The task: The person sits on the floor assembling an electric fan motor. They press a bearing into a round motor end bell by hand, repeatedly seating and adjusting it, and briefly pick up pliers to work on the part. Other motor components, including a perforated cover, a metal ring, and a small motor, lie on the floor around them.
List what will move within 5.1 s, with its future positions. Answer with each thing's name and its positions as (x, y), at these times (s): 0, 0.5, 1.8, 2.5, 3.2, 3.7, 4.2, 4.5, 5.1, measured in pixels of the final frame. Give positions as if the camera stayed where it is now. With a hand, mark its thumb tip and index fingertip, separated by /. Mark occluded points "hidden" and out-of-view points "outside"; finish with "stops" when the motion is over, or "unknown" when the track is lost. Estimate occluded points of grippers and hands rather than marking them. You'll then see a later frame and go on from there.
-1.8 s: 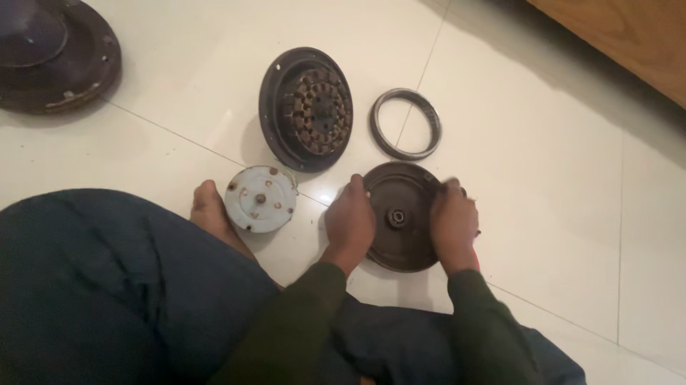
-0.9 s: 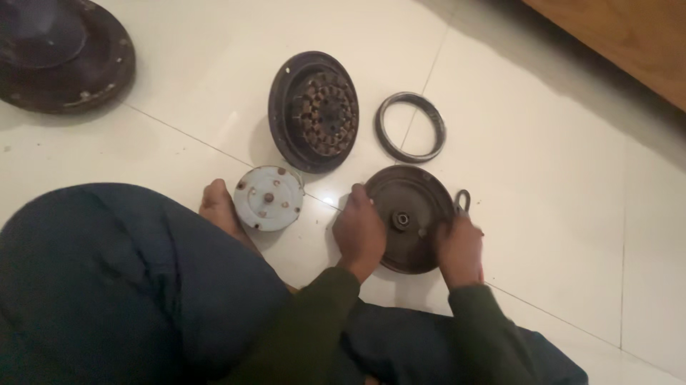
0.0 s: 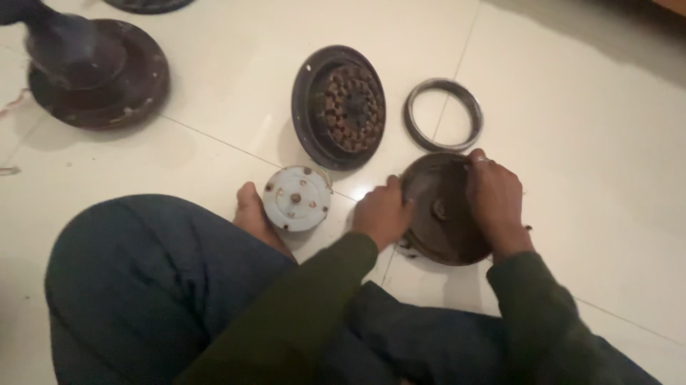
round dark metal motor end bell: (447, 209) (440, 212) (440, 200) (442, 210) (449, 215) (503, 232) (486, 237) (446, 236) (424, 227)
small reddish-brown sandpaper piece: hidden hidden hidden (503, 219) (529, 240) (532, 241) stops
left hand: (412, 201)/(397, 189) (400, 197)/(392, 181) (404, 199)/(392, 177) (402, 199)/(397, 178) (409, 189)/(403, 186) (486, 228)/(501, 212) (428, 156)/(434, 142) (412, 171)/(417, 149) (409, 175)/(395, 177)
right hand: (474, 163)/(473, 162) (488, 191)/(494, 189) (478, 153)/(480, 153) (496, 202)/(503, 202) (535, 213)/(557, 206) (566, 216)/(489, 207) (573, 244)/(537, 191) (494, 219)/(472, 207) (465, 194)/(468, 201)

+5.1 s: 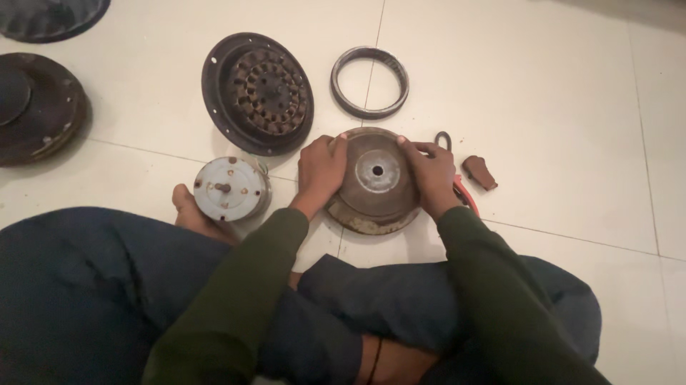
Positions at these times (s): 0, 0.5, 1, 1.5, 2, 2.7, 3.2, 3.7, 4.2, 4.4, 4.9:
round dark metal motor end bell: (374, 180) (369, 175) (400, 148) (406, 147) (425, 145) (426, 143) (400, 154) (373, 154) (362, 166) (359, 169) (358, 172)
left hand: (346, 133)/(338, 140) (347, 136)/(331, 133) (341, 93)/(360, 72) (328, 81)/(385, 67) (312, 80)/(302, 53) (435, 194)/(418, 146) (409, 166)/(391, 132) (387, 160)/(364, 137) (376, 173)/(355, 159) (376, 174)/(353, 163) (371, 179)/(351, 169)
right hand: (402, 141)/(411, 149) (389, 137)/(405, 133) (431, 104)/(409, 110) (426, 136)/(395, 126) (422, 132)/(384, 122) (422, 124)/(379, 119) (420, 127)/(374, 121) (448, 118)/(398, 121) (409, 131)/(394, 142) (405, 138)/(402, 157) (500, 136)/(493, 138)

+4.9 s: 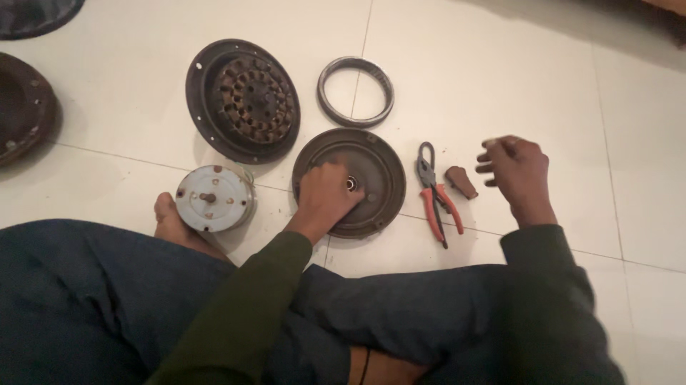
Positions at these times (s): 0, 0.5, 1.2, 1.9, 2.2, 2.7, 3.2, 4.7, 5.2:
round dark metal motor end bell: (349, 183) (355, 185) (352, 182) (348, 180) (347, 179) (350, 169) (349, 168) (352, 173) (353, 175)
small reddish-brown sandpaper piece: (461, 182) (466, 176) (367, 145) (353, 157) (359, 147) (368, 137) (359, 136) (340, 143) (332, 149)
left hand: (363, 189)/(343, 180) (340, 161)/(328, 148) (304, 165)/(303, 157) (295, 162)/(298, 154) (298, 162)/(297, 155) (320, 166)/(292, 127) (320, 165)/(292, 148) (308, 154)/(299, 149) (301, 150)/(300, 148)
right hand: (487, 149)/(480, 151) (470, 177)/(462, 169) (366, 157)/(353, 143) (362, 158)/(354, 150) (359, 154)/(353, 141) (378, 142)/(379, 120) (368, 133)/(370, 122) (357, 135)/(353, 127) (355, 137)/(348, 119)

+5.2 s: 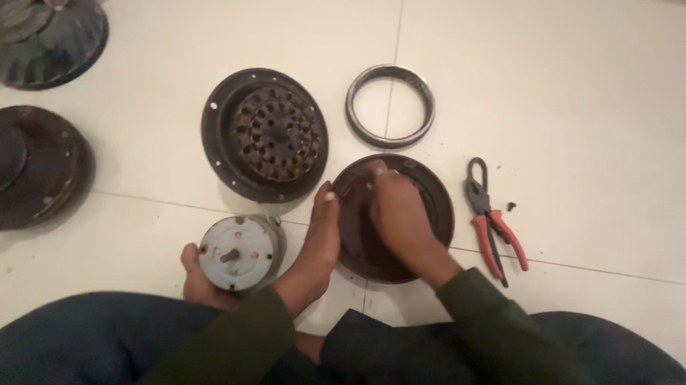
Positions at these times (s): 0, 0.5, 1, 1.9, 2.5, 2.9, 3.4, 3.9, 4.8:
small reddish-brown sandpaper piece: (364, 195) (359, 204) (378, 182) (359, 204) (359, 198) (361, 194) (362, 194) (365, 196) (382, 211)
left hand: (328, 197)/(329, 186) (313, 187)/(332, 182) (323, 198)/(316, 190) (314, 192)/(334, 187) (313, 194)/(335, 184) (317, 198)/(341, 189) (316, 182)/(338, 183) (314, 176)/(342, 181) (343, 206)/(337, 172)
right hand: (391, 176)/(382, 155) (377, 183)/(373, 172) (386, 177)/(375, 163) (372, 193)/(369, 182) (370, 198)/(367, 183) (370, 197)/(371, 187) (374, 198)/(368, 189) (369, 199)/(361, 192) (393, 210)/(394, 198)

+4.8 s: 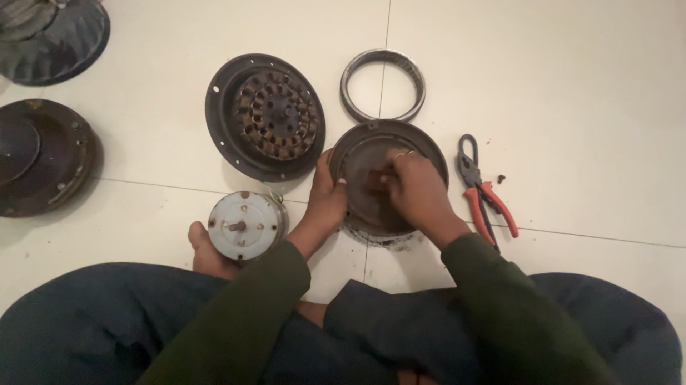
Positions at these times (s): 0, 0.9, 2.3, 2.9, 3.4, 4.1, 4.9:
small reddish-brown sandpaper piece: (378, 180) (387, 196) (384, 206) (386, 203) (417, 186) (391, 201) (361, 218)
left hand: (341, 180)/(334, 149) (345, 176)/(338, 140) (343, 180)/(337, 146) (339, 167)/(338, 158) (339, 163)/(339, 158) (339, 162)/(340, 159) (334, 162)/(339, 159)
right hand: (388, 178)/(389, 167) (391, 198)/(399, 185) (393, 202)/(392, 191) (391, 206)/(398, 195) (403, 193)/(409, 185) (404, 194)/(400, 190) (385, 211)/(386, 209)

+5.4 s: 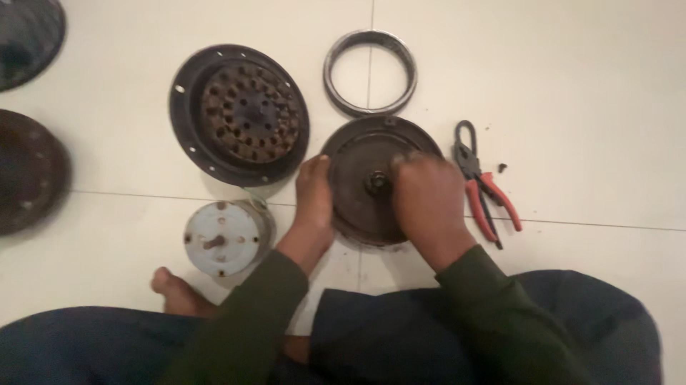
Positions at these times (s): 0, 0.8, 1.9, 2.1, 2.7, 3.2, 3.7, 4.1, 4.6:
small reddish-brown sandpaper piece: (355, 208) (357, 186) (367, 181) (347, 201) (365, 194) (360, 204) (349, 210) (365, 210) (352, 205)
right hand: (379, 194)/(382, 195) (382, 180)/(377, 173) (364, 192)/(370, 191) (362, 196)/(358, 192) (367, 199)/(371, 195) (362, 204)/(365, 198) (361, 214)/(365, 210) (363, 210)/(370, 205) (359, 204)/(363, 195)

